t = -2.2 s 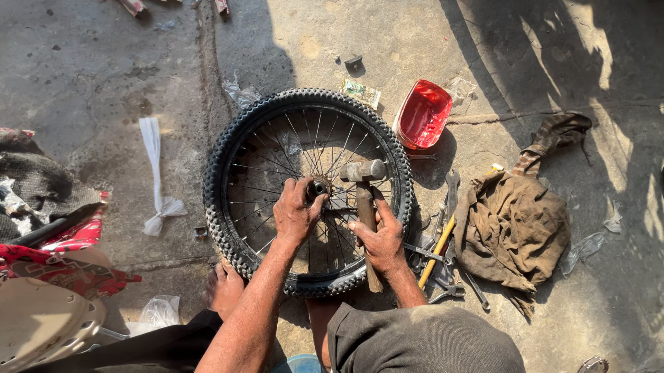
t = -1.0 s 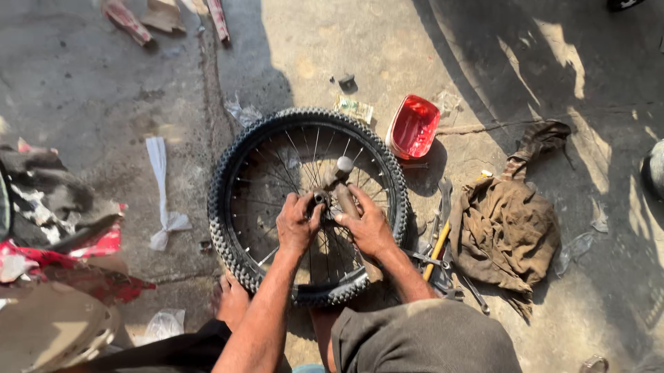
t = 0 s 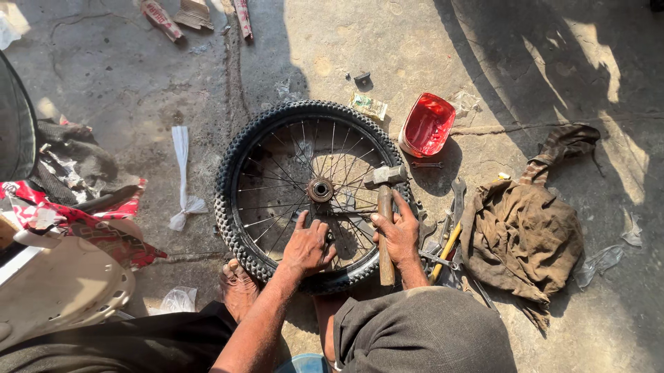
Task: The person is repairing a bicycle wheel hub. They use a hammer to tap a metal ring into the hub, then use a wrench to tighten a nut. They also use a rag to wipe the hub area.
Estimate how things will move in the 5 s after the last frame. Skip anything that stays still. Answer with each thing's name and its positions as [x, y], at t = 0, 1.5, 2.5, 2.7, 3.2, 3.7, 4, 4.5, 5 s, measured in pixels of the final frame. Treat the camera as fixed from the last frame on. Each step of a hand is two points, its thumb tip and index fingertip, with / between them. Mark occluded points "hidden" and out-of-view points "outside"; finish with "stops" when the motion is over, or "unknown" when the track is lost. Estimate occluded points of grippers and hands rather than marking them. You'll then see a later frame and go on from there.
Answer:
wooden-handled hammer: [385, 208] [369, 209] [355, 216] [362, 218] [365, 217] [381, 230] [380, 232] [380, 233] [419, 244]
dark metal socket: [330, 237] [318, 190] [318, 188] [313, 189] [298, 180] hidden hidden hidden [308, 210]
small metal hub ring: [321, 189] [321, 189] [321, 189] [321, 189] [321, 189] [320, 187] [326, 190] [298, 165] [325, 197]
left hand: [333, 247]/[322, 230] [319, 201]/[317, 182] [317, 201]/[316, 181] [316, 199]/[317, 179] [301, 187]/[296, 176] [319, 198]/[318, 196] [320, 198]/[319, 198] [306, 171]/[300, 175] [322, 200]/[321, 202]
right hand: [374, 217]/[394, 191] [360, 223]/[377, 195] [346, 229]/[356, 205] [351, 229]/[365, 202] [354, 228]/[369, 203] [371, 238]/[390, 215] [369, 241]/[386, 219] [370, 240]/[389, 217] [414, 249]/[432, 239]

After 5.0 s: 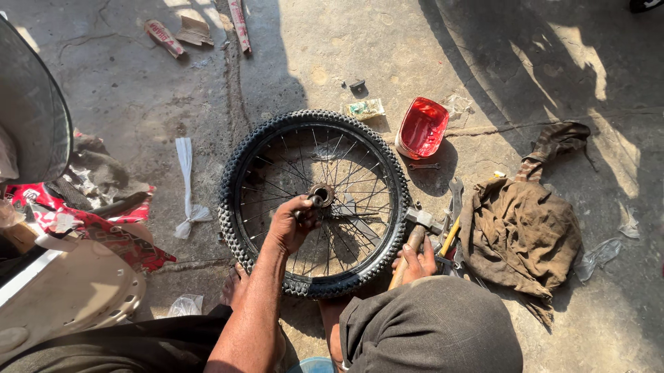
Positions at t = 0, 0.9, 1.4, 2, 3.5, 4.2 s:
small metal hub ring: [314, 200] [401, 248] [401, 247] hidden hidden hidden
brown wiping rag: [527, 199] [527, 199] [527, 199] [527, 210] [535, 153] [287, 171]
left hand: [312, 204]/[312, 206] [401, 254]/[397, 246] [397, 251]/[389, 246] [384, 266]/[380, 257] [338, 198]/[340, 199] [223, 188]/[235, 195]
right hand: [406, 249]/[424, 238] [410, 247]/[410, 242] [415, 244]/[408, 242] [449, 233]/[450, 231] [561, 130]/[570, 124] [334, 176]/[334, 169]

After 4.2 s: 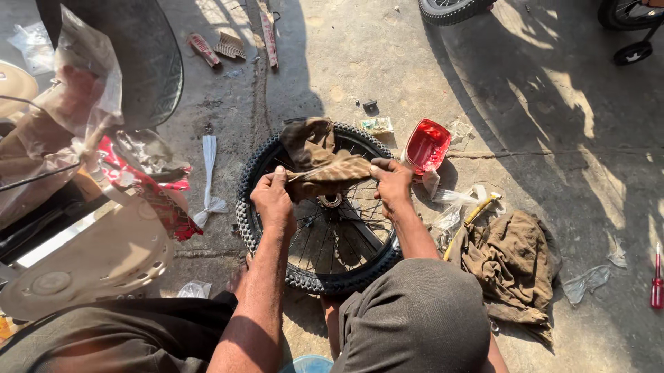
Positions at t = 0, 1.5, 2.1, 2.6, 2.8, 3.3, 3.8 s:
brown wiping rag: [322, 164] [326, 144] [325, 138] [320, 134] [324, 139] [322, 143] [322, 134]
left hand: [277, 165]/[284, 173] [326, 194]/[314, 187] [327, 187]/[320, 186] [337, 194]/[334, 182] [338, 201]/[336, 185] stops
right hand: [370, 166]/[370, 160] [353, 200]/[350, 193] [339, 188]/[343, 184] [408, 261]/[422, 256] [403, 267]/[412, 263] [425, 257]/[440, 257] [429, 260]/[449, 253]

